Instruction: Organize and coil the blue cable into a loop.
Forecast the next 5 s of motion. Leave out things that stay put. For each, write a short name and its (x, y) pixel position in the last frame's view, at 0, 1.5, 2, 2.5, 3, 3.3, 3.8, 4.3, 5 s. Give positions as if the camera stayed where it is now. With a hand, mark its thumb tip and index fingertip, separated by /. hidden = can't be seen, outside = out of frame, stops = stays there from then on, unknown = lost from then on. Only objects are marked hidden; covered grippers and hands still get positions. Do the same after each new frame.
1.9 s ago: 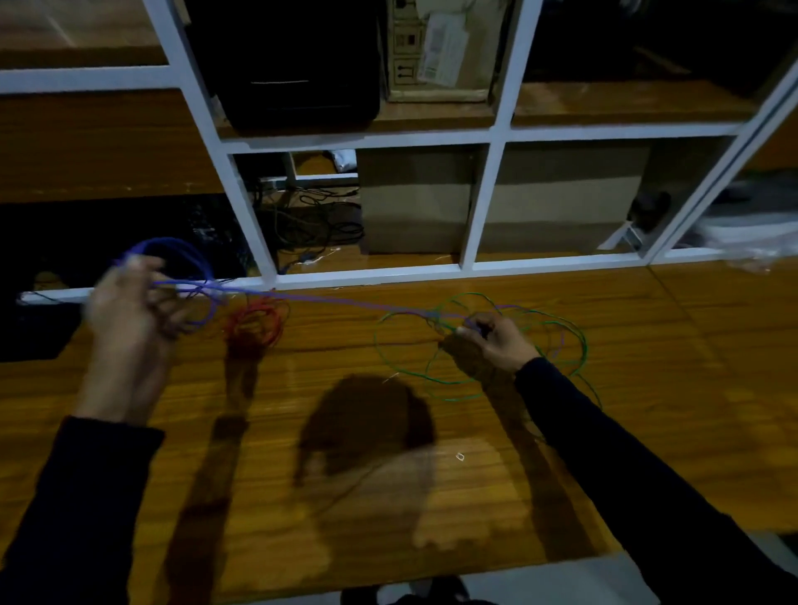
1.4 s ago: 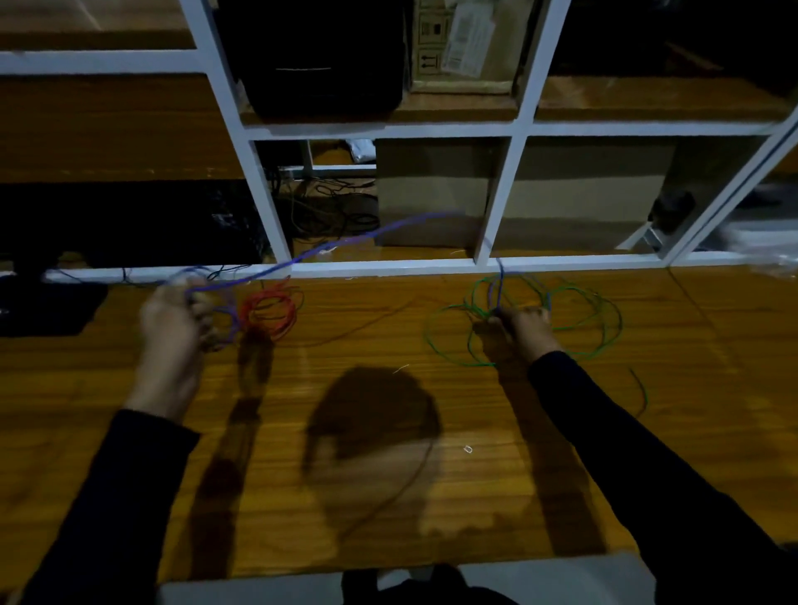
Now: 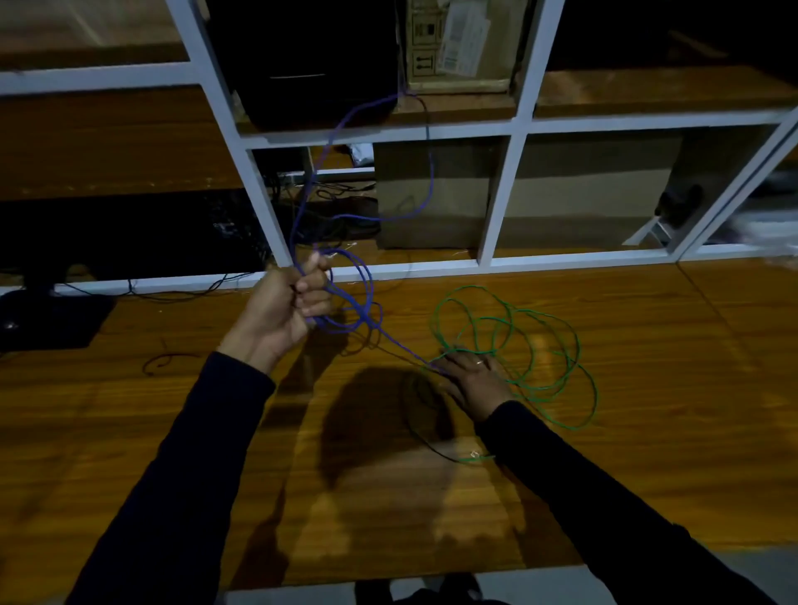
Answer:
blue cable: (347, 292) (331, 329) (333, 324) (282, 317) (272, 327) (289, 342) (348, 369) (356, 363) (354, 355)
green cable: (511, 355) (545, 343) stops
left hand: (321, 266)/(322, 265) (308, 290)/(341, 295) (290, 284)/(336, 283) (235, 281)/(270, 266) (313, 328)/(316, 332) (329, 348)/(324, 351) (333, 347)/(336, 368) (331, 321)/(321, 348) (315, 308)/(368, 315)
right hand: (439, 382)/(436, 366) (352, 323)/(351, 330) (306, 329)/(298, 318) (363, 342)/(356, 342) (350, 402)/(320, 383) (354, 384)/(333, 374) (360, 330)/(362, 332) (367, 297)/(367, 343) (359, 304)/(361, 334)

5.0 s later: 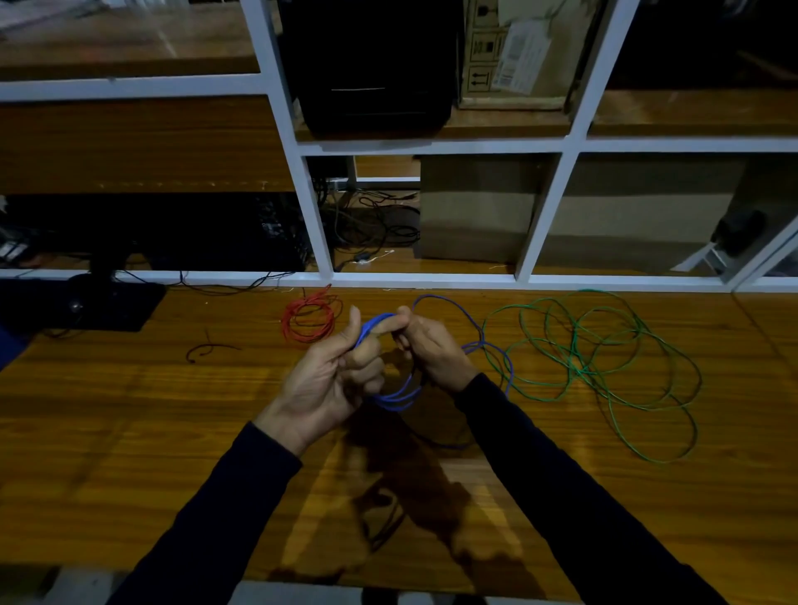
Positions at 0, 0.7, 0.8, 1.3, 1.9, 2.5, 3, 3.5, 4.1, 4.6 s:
blue cable: (393, 362) (290, 281) (289, 284) (390, 354) (419, 364) (415, 360) (410, 359) (414, 350) (406, 350) (325, 301)
left hand: (359, 312)/(410, 323) (257, 245)/(278, 224) (293, 261)/(294, 220) (402, 350)/(406, 362) (396, 326)/(436, 325) (399, 337)/(429, 331) (377, 329)/(383, 351) (394, 329)/(428, 327) (381, 320)/(405, 306) (287, 277)/(317, 257)
right hand: (401, 311)/(400, 341) (434, 393)/(414, 376) (423, 398)/(406, 383) (440, 337)/(442, 332) (415, 352)/(409, 349) (434, 335)/(409, 349) (432, 322)/(437, 353) (420, 326)/(406, 339) (417, 342)/(397, 369) (460, 393)/(452, 376)

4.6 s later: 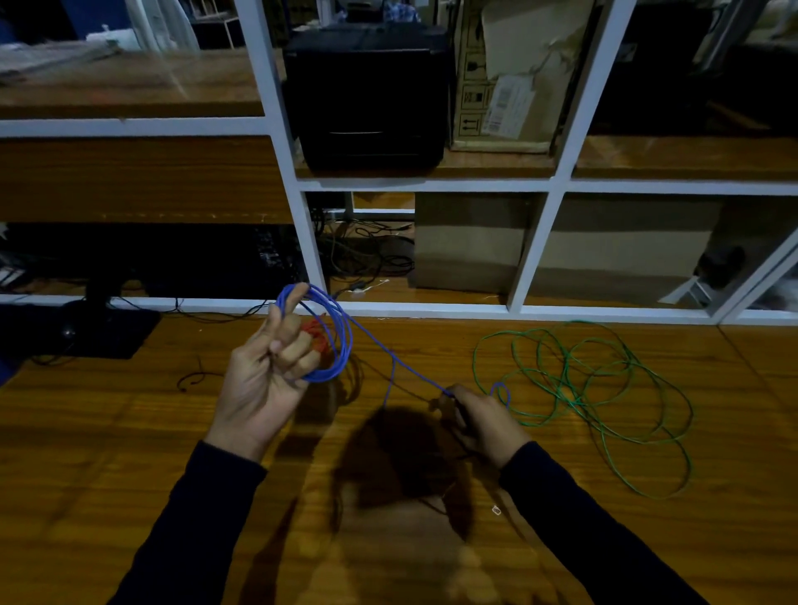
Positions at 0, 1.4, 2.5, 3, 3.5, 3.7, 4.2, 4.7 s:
blue cable: (319, 333) (349, 371) (242, 389) (302, 432) (367, 479) (381, 449) (389, 456) (396, 458)
left hand: (283, 310)/(313, 290) (321, 348)/(344, 325) unknown
right hand: (453, 426)/(445, 408) (487, 366)/(499, 367) (560, 298)/(564, 332) unknown

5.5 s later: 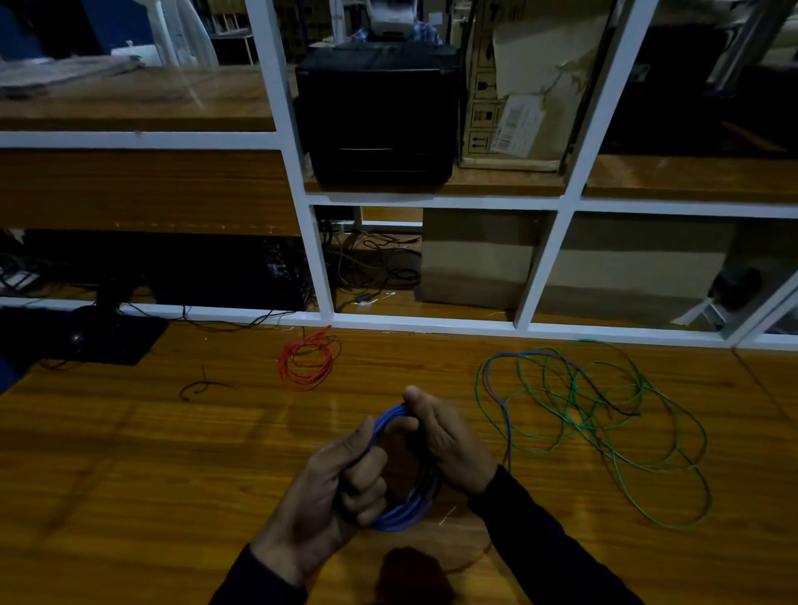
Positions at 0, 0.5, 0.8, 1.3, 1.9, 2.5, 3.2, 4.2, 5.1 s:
blue cable: (401, 472) (324, 384) (317, 411) (333, 423) (394, 446) (332, 393) (373, 425) (357, 420) (416, 444)
left hand: (379, 421)/(415, 425) (323, 368)/(327, 325) (365, 412)/(366, 395) (377, 415)/(369, 386) (386, 432)/(423, 408) (359, 385)/(371, 349) (394, 425)/(410, 383) (402, 431)/(416, 431) (396, 403)/(437, 401)
right hand: (407, 387)/(394, 431) (383, 485)/(386, 483) (419, 481)/(399, 471) (414, 478)/(405, 469) (436, 360)/(427, 357) (384, 495)/(380, 489) (445, 375)/(438, 367) (441, 472)/(424, 450) (423, 387)/(399, 390)

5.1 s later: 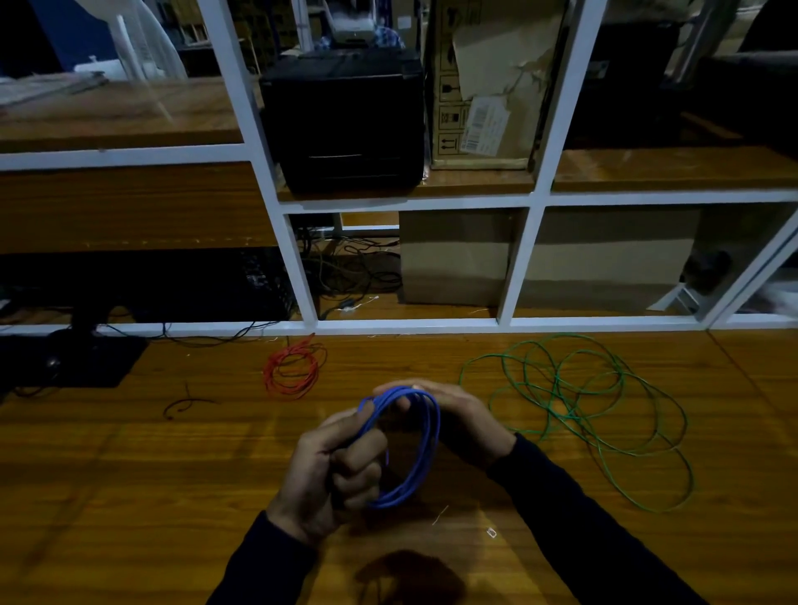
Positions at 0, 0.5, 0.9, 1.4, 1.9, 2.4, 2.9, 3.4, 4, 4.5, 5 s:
blue cable: (399, 447) (409, 446) (418, 449) (418, 447) (377, 443) (278, 462) (168, 526) (166, 503) (302, 425) (434, 418) (431, 419)
black twist tie: (186, 403) (186, 403) (186, 403) (186, 403) (186, 403) (186, 403) (186, 403) (189, 391) (340, 444) (410, 389) (435, 399)
left hand: (377, 407)/(417, 402) (379, 409)/(401, 413) (419, 428)/(420, 442) (407, 413)/(421, 438) (362, 419)/(380, 442) (246, 451)/(259, 465) (128, 516)/(145, 528) (134, 492)/(143, 512) (282, 409)/(303, 426) (416, 408)/(420, 422) (408, 399)/(426, 393)
right hand: (404, 390)/(381, 394) (412, 371)/(398, 408) (420, 366)/(428, 421) (426, 371)/(441, 415) (395, 366)/(402, 410) (286, 381)/(276, 412) (205, 400)/(214, 403) (214, 394)/(213, 390) (348, 464)/(347, 469) (432, 433)/(429, 434) (436, 452)/(436, 441)

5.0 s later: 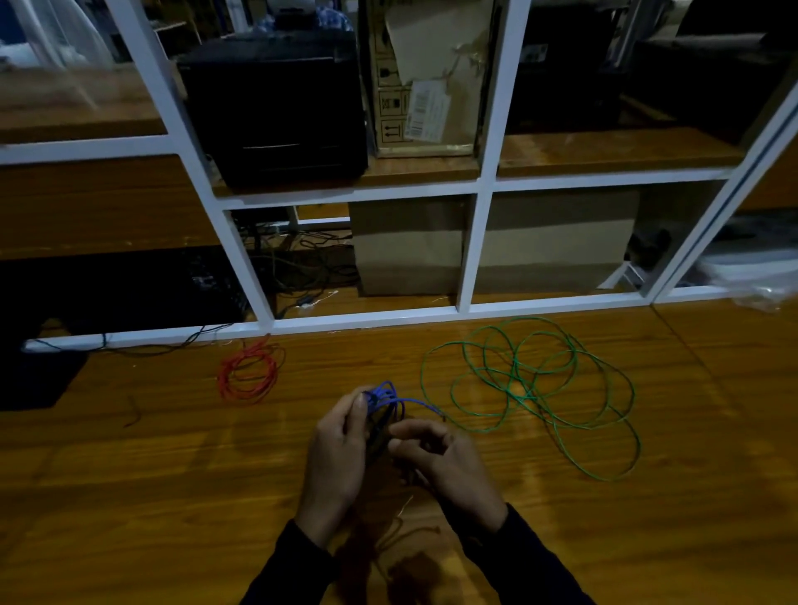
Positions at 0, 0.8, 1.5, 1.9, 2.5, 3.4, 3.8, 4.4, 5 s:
blue cable: (384, 414) (377, 423) (379, 416) (377, 416) (370, 413) (366, 412) (368, 438) (375, 425) (379, 436)
black twist tie: (388, 394) (390, 405) (368, 407) (367, 406) (359, 403) (358, 400) (361, 396) (374, 401) hidden
left hand: (360, 396)/(379, 388) (360, 408)/(379, 395) (362, 407)/(377, 390) (361, 405)/(377, 390) (353, 404)/(369, 388) (352, 402)/(367, 386) (362, 409)/(378, 392) (366, 414)/(383, 390) (370, 418)/(388, 404)
right hand: (389, 447)/(389, 437) (400, 418)/(394, 408) (378, 421)/(380, 417) (377, 417)/(375, 412) (371, 414)/(368, 411) (366, 409)/(363, 407) (368, 403)/(367, 400) (377, 392)/(380, 393) (398, 438)/(384, 418)

